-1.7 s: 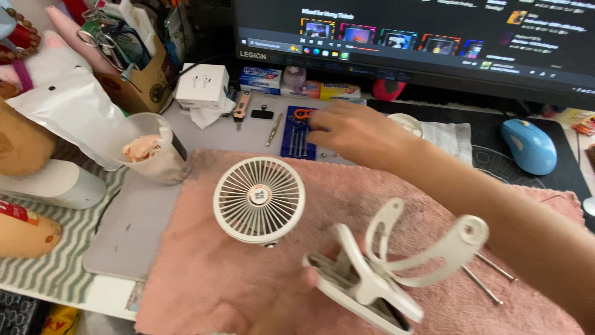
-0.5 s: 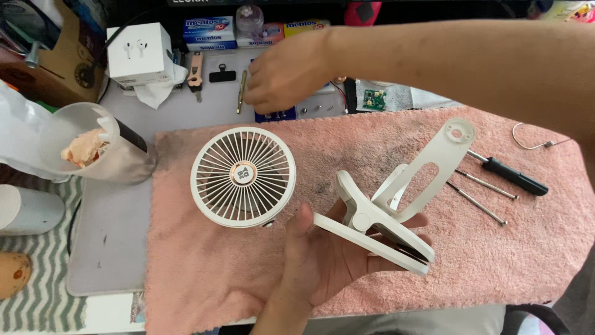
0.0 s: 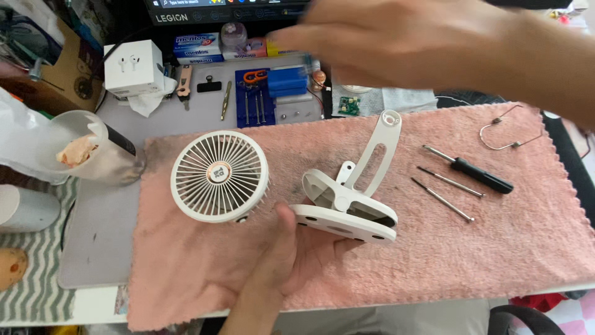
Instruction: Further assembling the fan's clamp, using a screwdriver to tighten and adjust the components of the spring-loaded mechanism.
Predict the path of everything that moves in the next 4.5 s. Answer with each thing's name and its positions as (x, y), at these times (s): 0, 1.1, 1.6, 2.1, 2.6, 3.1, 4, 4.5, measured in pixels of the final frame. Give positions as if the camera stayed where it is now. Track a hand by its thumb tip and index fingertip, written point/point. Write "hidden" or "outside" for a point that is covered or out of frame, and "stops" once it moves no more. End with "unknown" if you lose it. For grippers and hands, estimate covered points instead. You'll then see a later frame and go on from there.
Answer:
white fan clamp with U-shaped bracket: (353, 197) (390, 200) (366, 190) (370, 189) stops
thin silver precision screwdriver: hidden (457, 227) (437, 201) (416, 208) (407, 210) (398, 199) (412, 194) (396, 199)
left hand: (280, 208)/(348, 190) (384, 235)/(367, 194) (370, 229)/(354, 176) (392, 214)/(358, 175) (397, 215)/(352, 194) (391, 211)/(354, 192) stops
right hand: (324, 63)/(276, 43) (443, 228)/(463, 236) (417, 208)/(426, 200) (396, 205)/(407, 207) (393, 210)/(392, 203) (387, 203)/(387, 196) (391, 197)/(391, 194) (389, 208)/(384, 203)

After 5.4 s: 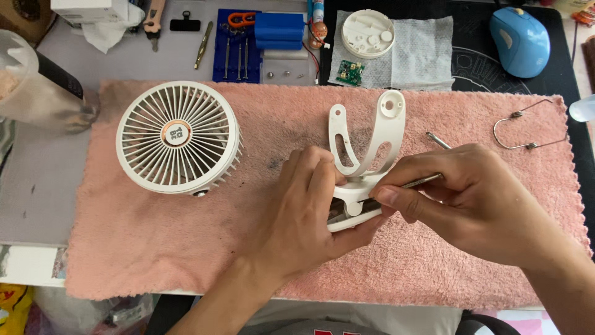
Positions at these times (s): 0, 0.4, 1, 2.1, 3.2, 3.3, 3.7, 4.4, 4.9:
white fan clamp with U-shaped bracket: (359, 184) (361, 186) (365, 193) (370, 196) (374, 190) (376, 191) (371, 187) (368, 192) (372, 192)
thin silver precision screwdriver: (405, 185) (406, 187) (400, 192) (409, 205) (387, 218) (385, 220) (375, 211) stops
left hand: (386, 215)/(338, 184) (388, 221)/(341, 183) (370, 221)/(343, 199) (367, 227)/(339, 203) (373, 218)/(348, 191) (353, 208)/(348, 198) (354, 218)/(343, 195) stops
right hand: (381, 199)/(372, 201) (382, 201)/(372, 201) (372, 199)/(383, 235) (382, 214)/(374, 231) (393, 233)/(394, 222) (391, 235)/(395, 238) (410, 240)/(410, 250) (381, 218)/(391, 234) (405, 227)/(412, 256)

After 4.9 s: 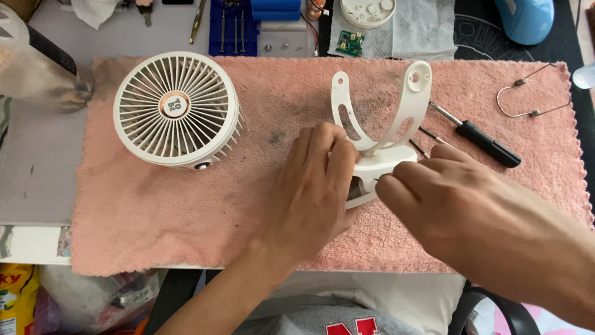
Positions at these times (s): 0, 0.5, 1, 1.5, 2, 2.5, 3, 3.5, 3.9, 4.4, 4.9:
white fan clamp with U-shaped bracket: (375, 161) (374, 162) (374, 164) (376, 166) (376, 168) (377, 172) (379, 168) (377, 167) (379, 162) (383, 146) (385, 141)
thin silver precision screwdriver: (378, 181) (411, 180) (407, 178) (415, 183) (384, 189) (416, 189) (386, 194) (411, 199) (429, 203) (433, 183) (442, 184)
left hand: (355, 192)/(347, 165) (364, 186)/(348, 171) (352, 197)/(350, 167) (378, 182)/(349, 173) (365, 181)/(350, 172) (362, 185)/(351, 173) (354, 176)/(352, 174) (349, 193)/(349, 169) (390, 204)/(350, 163) (396, 190)/(345, 114) (380, 184)/(362, 167)
right hand: (408, 195)/(415, 221) (387, 186)/(395, 203) (382, 188)/(409, 200) (389, 192)/(386, 200) (389, 196)/(396, 203) (380, 192)/(406, 224) (392, 202)/(388, 204) (384, 244)/(382, 240) (415, 206)/(422, 210) (418, 179)/(420, 179) (424, 178)/(427, 185)

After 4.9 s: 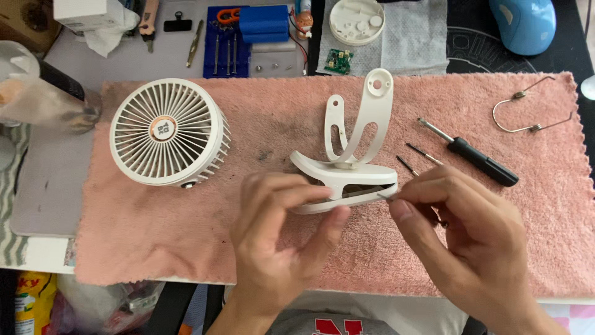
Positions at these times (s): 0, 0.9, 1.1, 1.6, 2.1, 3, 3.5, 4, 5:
white fan clamp with U-shaped bracket: (345, 169) (332, 181) (330, 179) (334, 173) (336, 173) (344, 172) stops
thin silver precision screwdriver: (412, 210) (417, 205) (398, 189) (383, 195) (380, 185) (387, 197) (349, 196) (382, 188) (393, 198)
left hand: (344, 211)/(326, 194) (314, 231)/(295, 215) (347, 230)/(298, 180) (338, 212)/(305, 208) (338, 216)/(301, 216) (343, 211)/(315, 194) (343, 217)/(314, 207) (343, 217)/(310, 211) (345, 212)/(310, 210)
right hand: (394, 203)/(398, 211) (390, 212)/(409, 202) (377, 193)/(390, 181) (363, 193)/(372, 187) (358, 193)/(364, 190) (367, 193)/(376, 193) (369, 194)/(356, 203) (364, 186)/(359, 187) (377, 194)/(383, 184)

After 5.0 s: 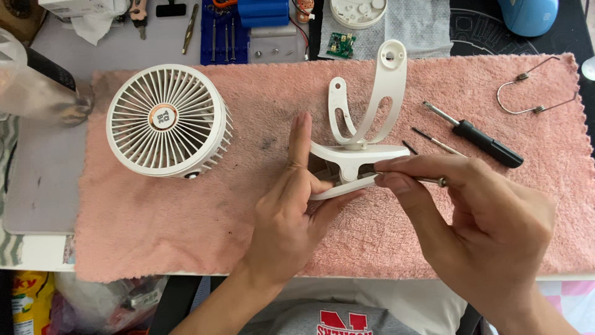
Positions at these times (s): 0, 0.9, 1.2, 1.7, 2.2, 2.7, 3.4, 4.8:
white fan clamp with U-shaped bracket: (355, 154) (353, 156) (349, 155) (348, 154) (354, 156) (358, 155) (367, 164) (344, 141)
thin silver precision screwdriver: (409, 179) (362, 178) (359, 171) (362, 169) (397, 165) (401, 182) (454, 193) (508, 199)
left hand: (356, 196)/(320, 196) (358, 199)/(327, 197) (347, 199)/(322, 202) (347, 199)/(326, 188) (354, 198)/(307, 132) (357, 195)/(330, 193) (391, 227)/(364, 205) (305, 172)/(324, 152)
right hand: (392, 175)/(398, 164) (369, 189)/(369, 178) (404, 185)/(381, 198) (367, 171)/(376, 180) (375, 171)/(378, 179) (383, 186)/(382, 187) (436, 191)/(415, 194) (491, 192)/(477, 203)

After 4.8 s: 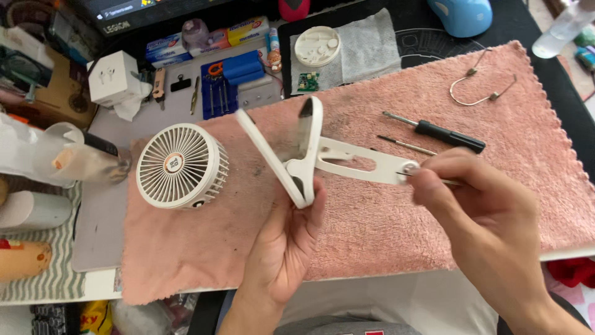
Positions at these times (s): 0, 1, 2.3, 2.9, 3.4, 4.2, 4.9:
white fan clamp with U-shaped bracket: (311, 158) (316, 168) (321, 165) (301, 167) (301, 163) (298, 170) (298, 168)
thin silver precision screwdriver: (435, 180) (339, 120) (388, 177) (343, 151) (318, 159) hidden hidden
left hand: (282, 188)/(299, 171) (317, 236)/(286, 153) (322, 193)/(299, 178) (325, 190)/(300, 149) (326, 183)/(306, 155) (330, 187)/(309, 160) (323, 185)/(304, 149)
right hand: (420, 176)/(413, 188) (326, 127)/(327, 132) (371, 180)/(370, 178) (331, 158)/(327, 154) (323, 164)/(328, 159) (362, 151)/(356, 181) (371, 171)/(379, 185)

